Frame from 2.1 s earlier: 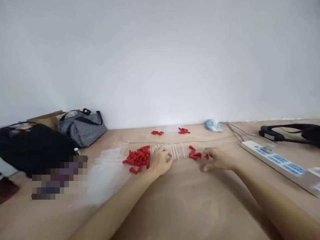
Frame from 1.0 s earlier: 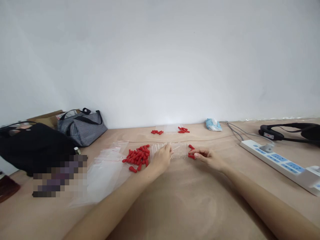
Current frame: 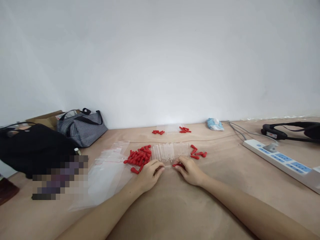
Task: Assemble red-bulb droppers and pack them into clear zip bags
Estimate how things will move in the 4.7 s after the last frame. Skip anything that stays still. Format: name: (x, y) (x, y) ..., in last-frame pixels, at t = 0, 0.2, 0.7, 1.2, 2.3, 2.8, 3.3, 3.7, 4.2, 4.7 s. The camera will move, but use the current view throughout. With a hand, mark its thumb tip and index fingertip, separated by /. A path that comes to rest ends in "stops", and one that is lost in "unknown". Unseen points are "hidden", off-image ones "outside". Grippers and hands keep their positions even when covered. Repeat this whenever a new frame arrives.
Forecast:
red rubber bulb: (175, 165) (174, 166) (175, 169) (178, 169) (177, 167) (179, 166) (179, 168) (179, 167) (178, 165) (183, 147)
clear dropper tube: (166, 167) (166, 166) (166, 168) (168, 170) (167, 168) (168, 167) (168, 167) (168, 167) (167, 165) (173, 158)
left hand: (163, 168)/(165, 169) (163, 168)/(165, 169) (164, 169)/(167, 171) (165, 171)/(170, 171) (165, 169)/(169, 168) (164, 167)/(165, 171) (165, 168)/(166, 172) (165, 167)/(166, 171) (164, 166)/(165, 167) (169, 168)/(170, 164)
right hand: (178, 166)/(176, 168) (175, 168)/(171, 168) (172, 171)/(171, 173) (173, 171)/(172, 174) (172, 170)/(170, 171) (175, 168)/(174, 169) (174, 170)/(173, 170) (174, 170)/(172, 170) (175, 169)/(173, 165) (175, 153)/(171, 151)

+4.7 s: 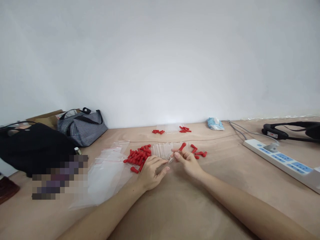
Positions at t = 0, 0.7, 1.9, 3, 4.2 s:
red rubber bulb: (182, 147) (196, 135) (194, 142) stops
clear dropper tube: (173, 158) (201, 143) (200, 150) stops
red rubber bulb: (199, 153) (199, 153) (197, 152) (161, 159) (164, 163)
clear dropper tube: hidden hidden hidden (190, 150) (180, 154)
left hand: (168, 168)/(169, 164) (168, 170)/(170, 173) (168, 170)/(170, 173) (166, 161)/(164, 162) (167, 165)/(170, 163)
right hand: (175, 153)/(171, 151) (196, 140)/(197, 141) (199, 151)/(199, 152) (191, 147)/(192, 150) (181, 152)/(179, 153)

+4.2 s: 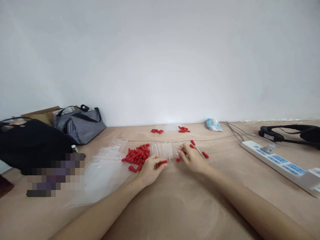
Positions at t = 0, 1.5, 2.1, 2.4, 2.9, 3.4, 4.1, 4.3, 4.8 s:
red rubber bulb: (162, 163) (164, 165) (163, 168) (163, 169) (163, 169) (169, 155) (192, 145) stops
clear dropper tube: (178, 154) (172, 165) (173, 166) (172, 168) (172, 168) (179, 156) (197, 150) hidden hidden
left hand: (166, 164)/(168, 162) (166, 166)/(168, 168) (166, 169)/(168, 172) (167, 169)/(167, 173) (168, 169)/(168, 173) (164, 166)/(166, 156) (164, 168)/(166, 169) (164, 168)/(166, 170) (171, 165)/(172, 161)
right hand: (180, 151)/(178, 153) (176, 168)/(171, 166) (178, 167)/(171, 167) (176, 168)/(172, 170) (173, 168)/(171, 171) (184, 158)/(180, 158) (196, 148)/(197, 148) (191, 147)/(191, 150) (188, 147)/(189, 148)

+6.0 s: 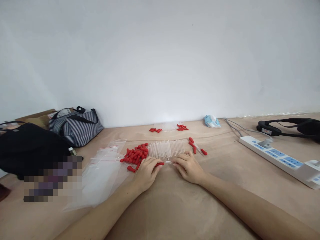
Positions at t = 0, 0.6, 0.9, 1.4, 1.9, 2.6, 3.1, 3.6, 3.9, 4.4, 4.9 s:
red rubber bulb: (160, 164) (160, 164) (160, 168) (160, 170) (160, 170) (160, 170) (162, 163) (195, 139) stops
clear dropper tube: (171, 162) (169, 166) (170, 168) (170, 170) (170, 169) (170, 169) (173, 165) (200, 147) stops
red rubber bulb: (204, 152) (204, 152) (204, 152) (204, 152) (204, 152) (204, 152) (204, 152) (204, 152) (204, 152) (204, 152) (169, 169)
left hand: (161, 165)/(163, 165) (164, 164)/(166, 167) (165, 169)/(166, 171) (166, 172)/(167, 174) (167, 170)/(166, 173) (167, 170)/(167, 174) (163, 168)/(164, 156) (162, 168)/(164, 162) (162, 169)/(164, 165) (162, 169)/(164, 168) (165, 170)/(167, 162)
right hand: (175, 164)/(171, 164) (173, 168)/(169, 168) (175, 169)/(169, 168) (177, 167)/(170, 169) (174, 169)/(171, 170) (171, 168)/(169, 172) (175, 166)/(174, 167) (200, 144)/(200, 143) (200, 143)/(201, 146) (203, 148)/(207, 153) (169, 162)/(171, 167)

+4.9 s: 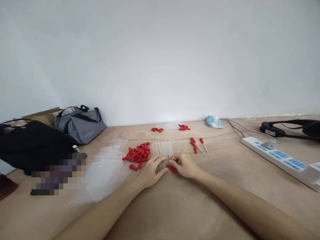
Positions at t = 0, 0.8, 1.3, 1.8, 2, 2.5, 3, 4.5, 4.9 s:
red rubber bulb: (171, 168) (165, 165) (163, 166) (162, 160) (162, 161) (163, 166) (164, 168) (195, 140) (195, 140)
clear dropper tube: hidden (184, 148) (175, 156) (171, 161) (171, 161) (172, 166) (172, 167) (200, 147) (201, 148)
left hand: (166, 169)/(169, 161) (166, 166)/(170, 167) (165, 168)/(168, 164) (162, 162)/(165, 164) (163, 162)/(166, 163) (165, 167)/(167, 171) (166, 168)/(167, 172) (166, 169)/(168, 167) (166, 169)/(168, 167)
right hand: (171, 162)/(172, 167) (185, 146)/(185, 146) (178, 159)/(174, 159) (177, 163)/(174, 164) (176, 164)/(173, 164) (178, 166)/(176, 169) (175, 167)/(174, 170) (198, 143)/(199, 143) (193, 146)/(192, 147)

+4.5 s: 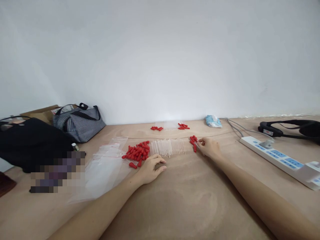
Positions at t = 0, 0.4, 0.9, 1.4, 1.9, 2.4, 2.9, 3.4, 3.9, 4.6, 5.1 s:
red rubber bulb: (194, 149) (194, 149) (194, 149) (194, 149) (194, 149) (192, 150) (187, 143) (176, 157) (175, 161) stops
clear dropper tube: hidden hidden (182, 145) (165, 158) (160, 154) (166, 158) (165, 158) (167, 159) (167, 161) stops
left hand: (165, 168)/(167, 165) (165, 167)/(167, 165) (165, 168)/(167, 165) (165, 156)/(165, 162) (159, 155)/(162, 154) (163, 161)/(167, 160) (163, 162)/(167, 161) (164, 161)/(167, 161) (164, 162)/(168, 163) stops
right hand: (197, 142)/(198, 142) (192, 145)/(191, 146) (185, 146)/(187, 152) (163, 162)/(167, 166) (197, 148)/(193, 149) (195, 148)/(192, 151) (186, 145)/(185, 146) (176, 159)/(172, 160) (174, 162)/(169, 163) (172, 166)/(169, 166) (171, 165)/(168, 166)

